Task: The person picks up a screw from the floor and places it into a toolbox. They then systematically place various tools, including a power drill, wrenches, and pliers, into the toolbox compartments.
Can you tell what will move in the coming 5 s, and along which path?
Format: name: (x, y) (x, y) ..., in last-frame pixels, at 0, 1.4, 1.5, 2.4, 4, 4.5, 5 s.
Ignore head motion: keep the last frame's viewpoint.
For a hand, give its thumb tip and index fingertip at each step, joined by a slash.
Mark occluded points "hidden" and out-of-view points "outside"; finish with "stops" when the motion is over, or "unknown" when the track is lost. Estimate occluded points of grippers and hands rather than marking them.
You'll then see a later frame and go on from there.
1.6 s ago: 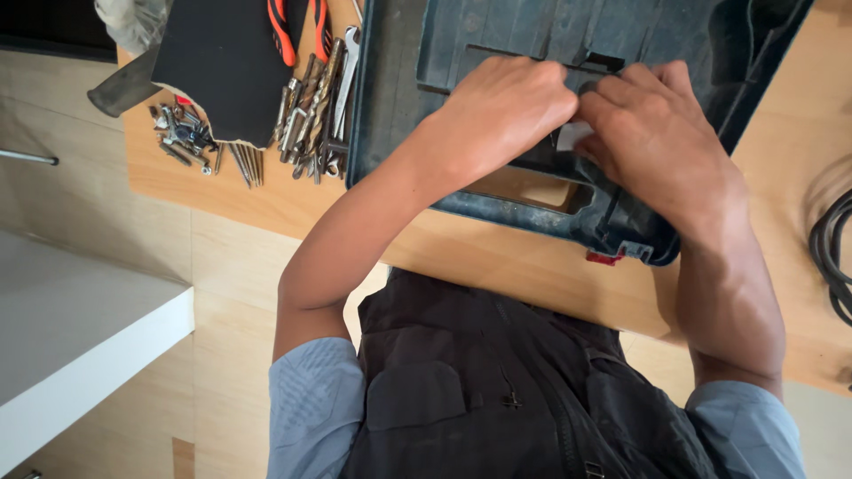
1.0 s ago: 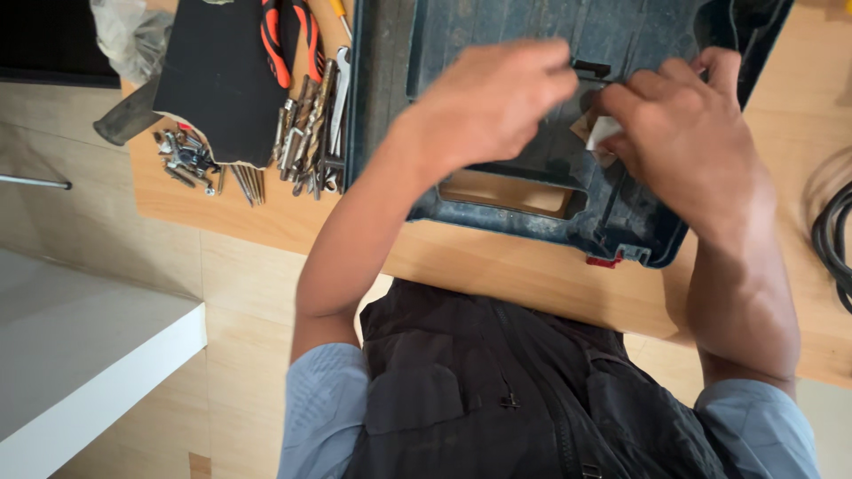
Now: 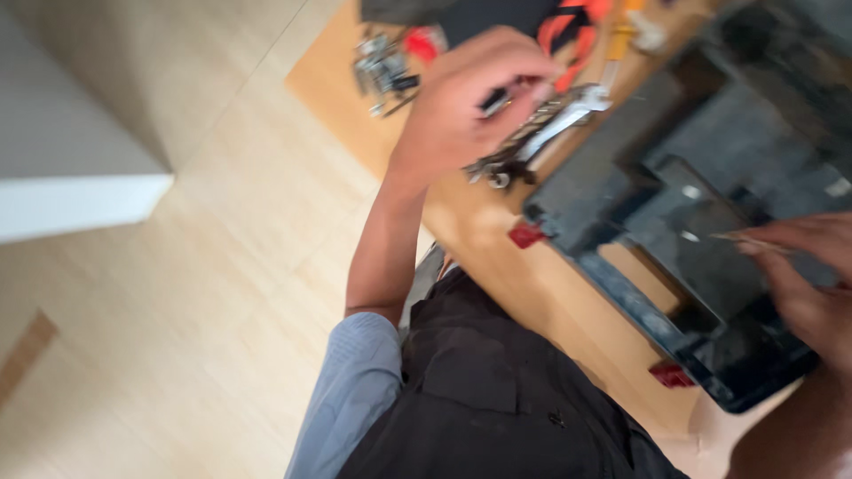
white paper scrap: hidden (604, 75) (621, 98) (626, 89) outside hidden hidden
brown-backed paper scrap: (729, 237) (568, 75) (588, 88) (626, 120) hidden hidden hidden
short black cylindrical piece: (494, 101) (388, 47) stops
left hand: (536, 88)/(548, 70) (543, 102)/(546, 51) (582, 106)/(583, 58) (620, 95)/(623, 57) outside outside outside
right hand: (750, 249)/(755, 241) (592, 69)/(591, 40) (615, 91)/(616, 62) (644, 58)/(650, 54) unknown

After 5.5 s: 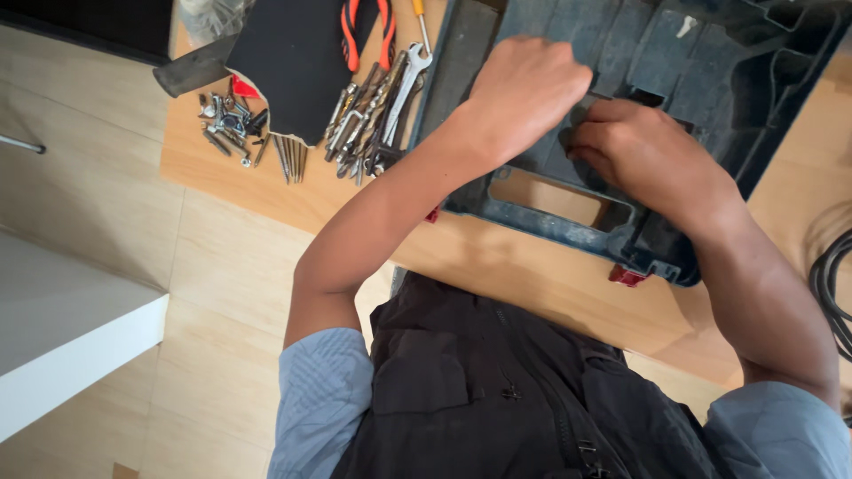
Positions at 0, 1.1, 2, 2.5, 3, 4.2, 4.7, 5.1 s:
small off-white plastic fragment: (687, 25) (674, 56) outside hidden hidden hidden hidden hidden
left hand: (557, 90)/(552, 93) (540, 109)/(538, 106) (355, 107)/(349, 99) unknown
right hand: (578, 158)/(570, 148) (678, 70)/(685, 66) outside outside outside (581, 162)/(594, 163) (580, 187)/(594, 189) (457, 10)/(454, 4)

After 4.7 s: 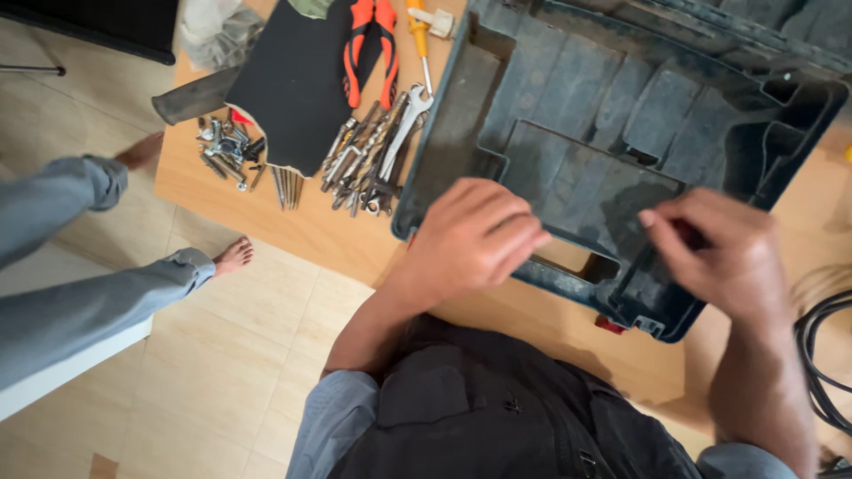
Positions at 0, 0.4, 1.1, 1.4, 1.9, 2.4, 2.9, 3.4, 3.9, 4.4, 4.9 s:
left hand: (544, 241)/(532, 230) (503, 205)/(496, 171) (503, 199)/(491, 160) (510, 194)/(501, 160) (333, 234)/(316, 228) (102, 282)/(95, 226) (111, 277)/(99, 225) (434, 201)/(437, 185) (663, 138)/(693, 109) (684, 138)/(763, 75) (680, 162)/(728, 108)
right hand: (640, 207)/(655, 209) (512, 30)/(508, 24) (542, 7)/(531, 3) outside (457, 64)/(452, 64) (104, 228)/(85, 236) (159, 265)/(142, 267) (703, 137)/(667, 127) outside (767, 155)/(775, 165) (756, 171)/(774, 175)

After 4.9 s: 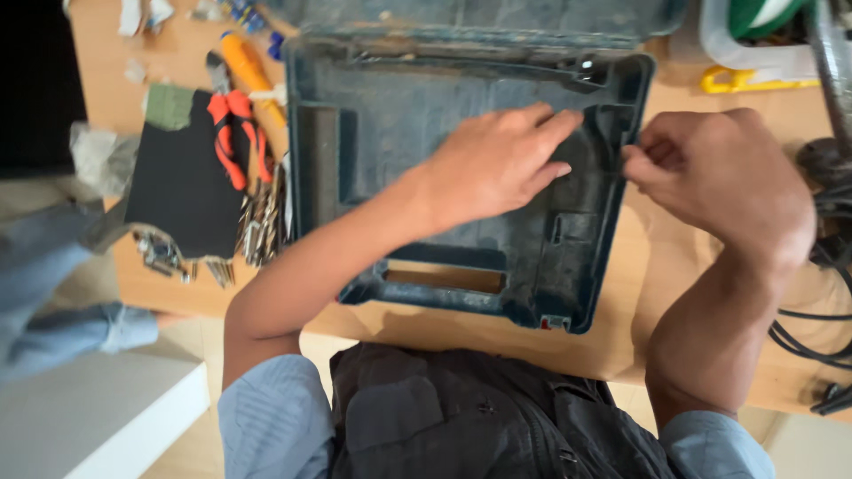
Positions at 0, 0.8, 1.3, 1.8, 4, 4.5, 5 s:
left hand: (558, 167)/(573, 113) (280, 254)/(279, 242) (298, 240)/(290, 231) (462, 210)/(454, 186) unknown
right hand: (626, 153)/(645, 151) (425, 296)/(417, 268) (432, 253)/(421, 229) (497, 176)/(483, 147) unknown

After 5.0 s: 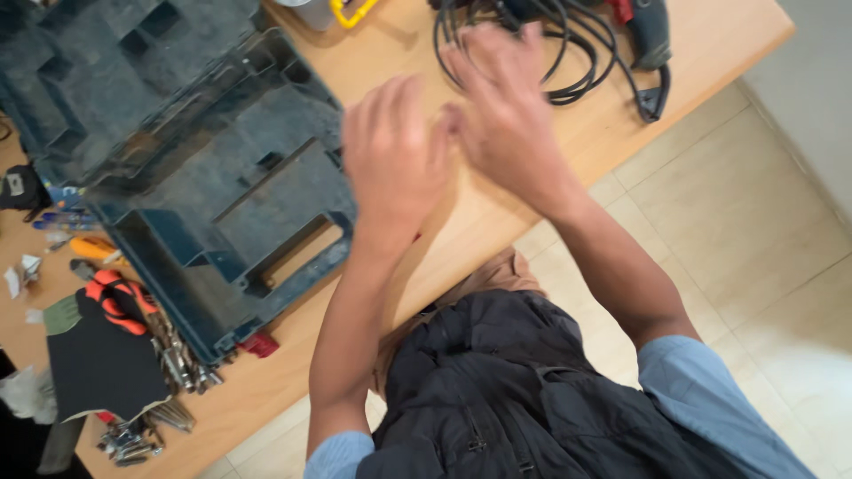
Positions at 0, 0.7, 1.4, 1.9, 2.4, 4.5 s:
black Bosch corded power drill: (644, 27) outside outside outside outside outside
left hand: (451, 118)/(416, 75) outside outside unknown
right hand: (455, 109)/(453, 50) (529, 8)/outside outside outside outside outside

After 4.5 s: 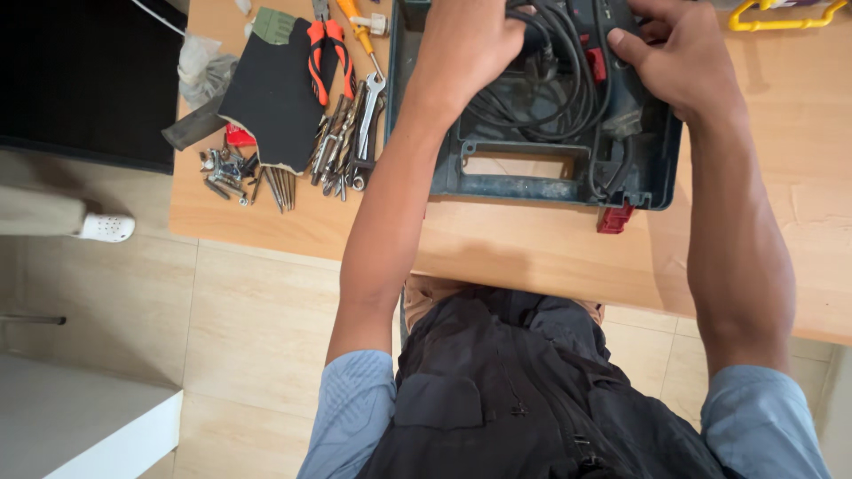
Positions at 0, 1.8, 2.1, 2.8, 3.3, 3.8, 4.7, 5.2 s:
black Bosch corded power drill: (586, 19) (602, 19) (600, 12) (595, 13) (589, 20) (595, 23) (600, 22) (606, 18)
right hand: (617, 42)/(620, 12) (620, 59)/(659, 20) (624, 52)/(662, 25) (627, 48)/(648, 0) (585, 54)/outside (605, 70)/(609, 47) (569, 98)/(584, 94) (582, 88)/(587, 71)

